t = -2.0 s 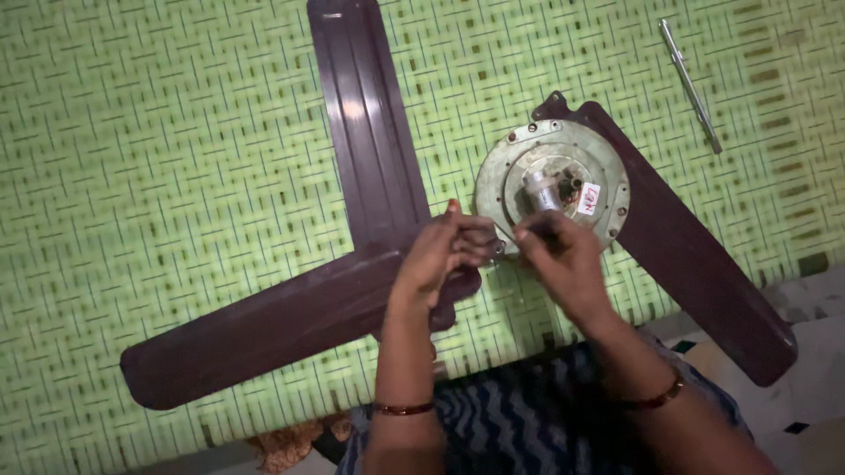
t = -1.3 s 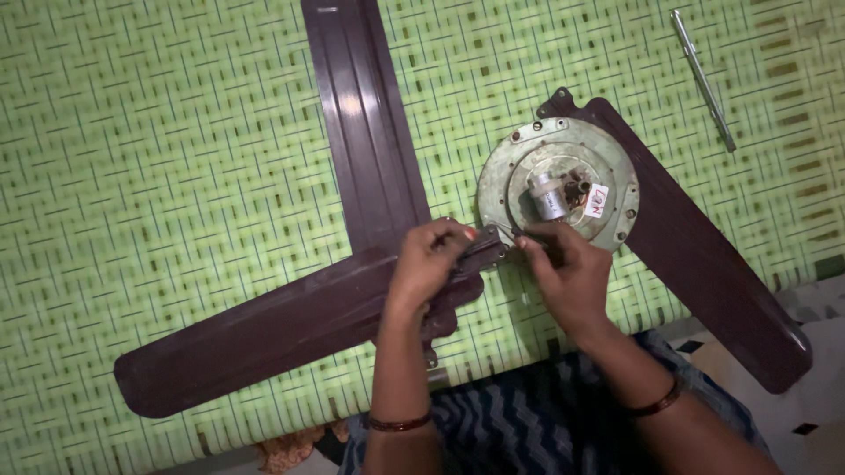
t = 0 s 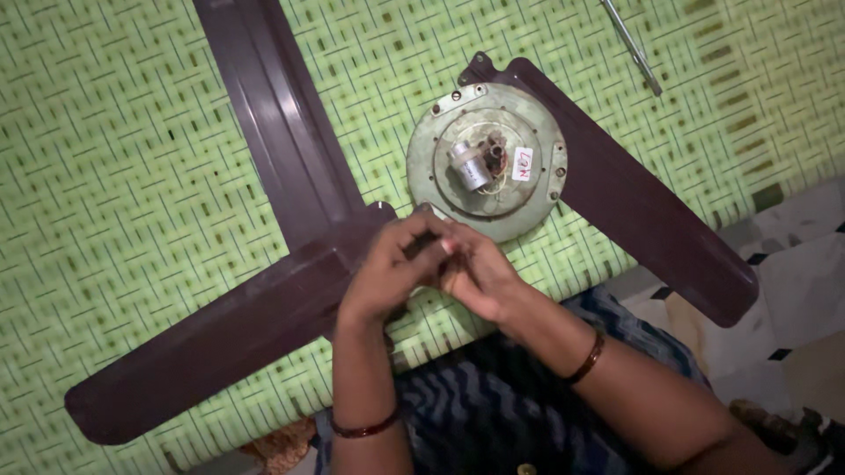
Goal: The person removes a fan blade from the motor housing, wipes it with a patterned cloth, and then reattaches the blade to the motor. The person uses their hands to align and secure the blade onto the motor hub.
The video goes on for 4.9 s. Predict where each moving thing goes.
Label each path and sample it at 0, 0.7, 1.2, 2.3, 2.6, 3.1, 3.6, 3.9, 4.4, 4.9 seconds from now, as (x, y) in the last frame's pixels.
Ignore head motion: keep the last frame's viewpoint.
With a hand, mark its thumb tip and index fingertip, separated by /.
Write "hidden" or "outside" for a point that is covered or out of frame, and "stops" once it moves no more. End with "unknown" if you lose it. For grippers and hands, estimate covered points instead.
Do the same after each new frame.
left hand: (446, 244)/(452, 241) (363, 215)/(350, 204) (368, 201)/(358, 197) (408, 206)/(393, 206) (413, 205)/(400, 210) (414, 204)/(400, 186) (417, 203)/(405, 194) (417, 203)/(401, 188) (396, 194)/(386, 158) (406, 199)/(409, 175)
right hand: (452, 223)/(428, 230) (427, 248)/(428, 226) (417, 268)/(412, 232) (410, 289)/(409, 251) (413, 290)/(414, 266) (410, 289)/(415, 272) (410, 290)/(418, 279) (410, 291)/(416, 275) (411, 292)/(417, 281) (411, 292)/(419, 286)

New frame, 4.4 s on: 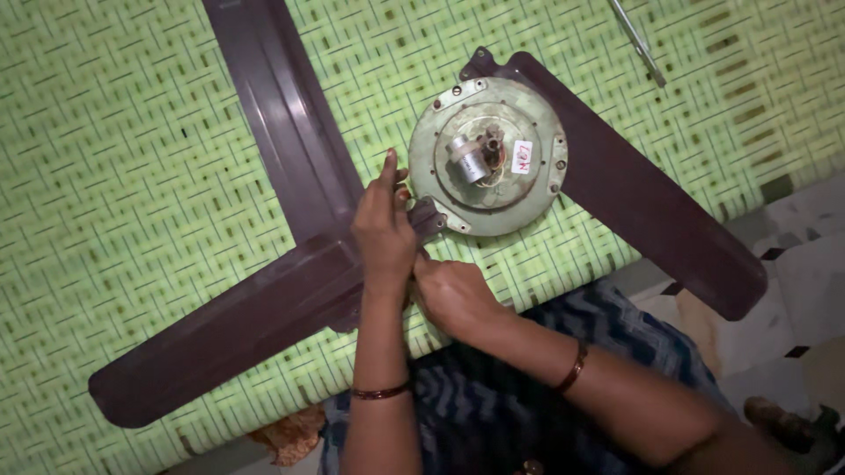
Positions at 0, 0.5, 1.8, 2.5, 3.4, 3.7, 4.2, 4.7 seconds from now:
left hand: (403, 185)/(392, 149) (412, 190)/(415, 166) (416, 204)/(423, 185) (410, 192)/(409, 176) (421, 190)/(413, 179) (421, 192)/(408, 184) (426, 196)/(411, 193) (425, 198)/(411, 200)

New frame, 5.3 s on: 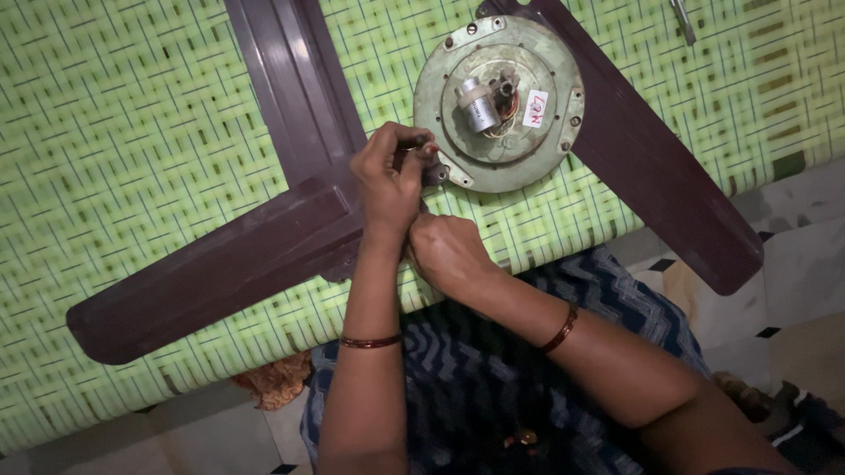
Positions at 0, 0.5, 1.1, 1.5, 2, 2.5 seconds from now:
left hand: (422, 143)/(420, 140) (417, 143)/(427, 115) (418, 148)/(428, 130) (426, 149)/(426, 136) (429, 141)/(420, 129) (418, 141)/(429, 121)

